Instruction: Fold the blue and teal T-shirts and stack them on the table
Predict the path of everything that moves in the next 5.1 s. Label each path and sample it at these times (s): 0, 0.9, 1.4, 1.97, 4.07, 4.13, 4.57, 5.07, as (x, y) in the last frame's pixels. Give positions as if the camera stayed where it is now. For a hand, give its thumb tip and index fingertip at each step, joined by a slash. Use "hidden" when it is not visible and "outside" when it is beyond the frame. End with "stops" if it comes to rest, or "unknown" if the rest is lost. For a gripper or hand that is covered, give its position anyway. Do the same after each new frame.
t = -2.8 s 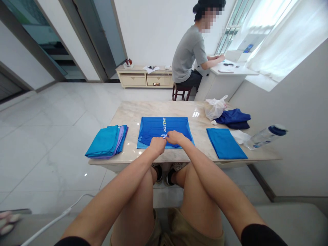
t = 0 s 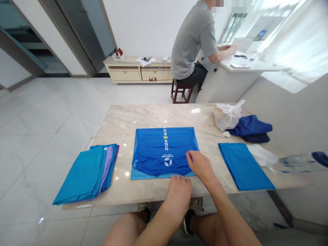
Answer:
blue T-shirt with 2024 print: (166, 151) (166, 151) (166, 151) (169, 150) (168, 156) (169, 156) (169, 157) (180, 168)
left hand: (188, 192)/(186, 186) (185, 170)/(187, 166) (200, 175)/(198, 168) (196, 170)/(197, 170) (193, 174)/(196, 167) (191, 173)/(196, 167) (195, 170)/(196, 171) (212, 186)/(213, 191)
right hand: (188, 154)/(187, 156) (194, 151)/(192, 154) (204, 151)/(201, 154) (218, 152)/(215, 155) unknown

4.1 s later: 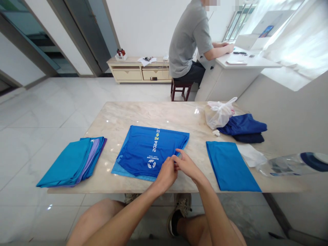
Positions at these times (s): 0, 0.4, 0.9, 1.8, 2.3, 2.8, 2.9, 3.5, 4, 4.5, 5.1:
blue T-shirt with 2024 print: (151, 152) (151, 152) (158, 163) (142, 163) (146, 165) (144, 161) (143, 161) (136, 161) (138, 159) (138, 160) (135, 162)
left hand: (172, 169)/(177, 164) (175, 166)/(177, 168) (186, 182)/(188, 188) (137, 170)/(133, 180) (131, 172)/(128, 179) (126, 168)/(126, 174) (122, 167)/(123, 174) (110, 165)/(110, 171) (126, 168)/(131, 156) (127, 151)/(126, 147) (131, 151)/(123, 157)
right hand: (171, 155)/(173, 149) (184, 153)/(183, 151) unknown

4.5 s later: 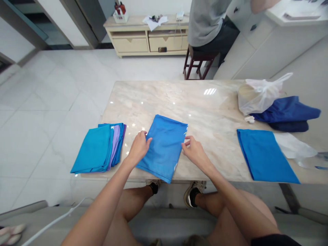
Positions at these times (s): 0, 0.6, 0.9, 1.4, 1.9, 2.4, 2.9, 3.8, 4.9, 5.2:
blue T-shirt with 2024 print: (163, 147) (160, 150) (160, 150) (167, 145) (183, 128) (186, 129) (183, 130) stops
left hand: (151, 138)/(148, 134) (154, 138)/(147, 144) (154, 136)/(148, 143) unknown
right hand: (182, 144)/(182, 139) (172, 143)/(175, 148) (170, 147)/(175, 153) (180, 140)/(186, 146) (205, 123)/(203, 124) (211, 121)/(217, 120) (209, 120)/(213, 120) (206, 121)/(209, 121) stops

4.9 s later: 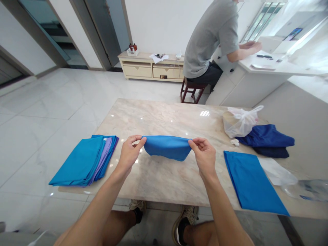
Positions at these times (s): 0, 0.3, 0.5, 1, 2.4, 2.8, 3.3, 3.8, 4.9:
blue T-shirt with 2024 print: (167, 146) (166, 145) (167, 145) (165, 144) (168, 145) (167, 153) (164, 164) (163, 162) (162, 167)
left hand: (147, 137)/(144, 139) (147, 137)/(145, 139) (148, 137)/(146, 140) (146, 136)/(145, 137) (147, 140)/(141, 144) (142, 138)/(139, 141) (146, 147)/(144, 147) (144, 162)/(145, 158) (126, 151)/(125, 151)
right hand: (188, 139)/(193, 141) (189, 140)/(193, 141) (190, 140)/(193, 140) (188, 141)/(190, 139) (196, 141)/(196, 141) (194, 142)/(194, 143) (184, 148)/(183, 146) (178, 156)/(181, 151) (171, 162)/(175, 160)

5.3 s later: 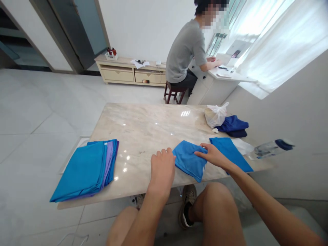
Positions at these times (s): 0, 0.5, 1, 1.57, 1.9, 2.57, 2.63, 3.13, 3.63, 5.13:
blue T-shirt with 2024 print: (189, 159) (264, 162) (246, 157) (233, 154) stops
teal T-shirt with green logo: (81, 171) (81, 171) (81, 171) (81, 171) (81, 171) (81, 171) (81, 171) (82, 171) (83, 167) (191, 150)
left hand: (173, 156)/(170, 155) (197, 156)/(191, 156) (199, 156)/(191, 156) (198, 157)/(191, 157) (194, 156)/(188, 157) (160, 155)/(156, 154) (155, 155)/(151, 154) (106, 160)/(95, 159) (97, 157)/(93, 166) (180, 145)/(176, 146)
right hand: (194, 152)/(199, 153) (258, 150)/(260, 149) unknown

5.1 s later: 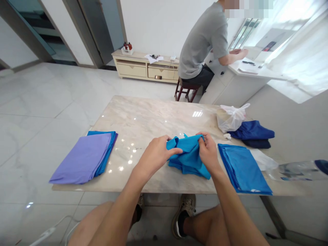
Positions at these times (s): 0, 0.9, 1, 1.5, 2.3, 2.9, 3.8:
teal T-shirt with green logo: (189, 154) (166, 152) (169, 154) (170, 152) (174, 143) (171, 142) (183, 179)
left hand: (176, 147)/(171, 147) (126, 127)/(126, 131) (130, 131)/(128, 133) (134, 138)/(133, 133) (146, 146)/(147, 144) (175, 173)/(177, 174) (200, 173)/(195, 181)
right hand: (199, 136)/(196, 136) (197, 136)/(199, 143) (202, 135)/(203, 144) (200, 139)/(200, 136) (208, 145)/(205, 142) (193, 152)/(197, 155) (217, 152)/(214, 155)

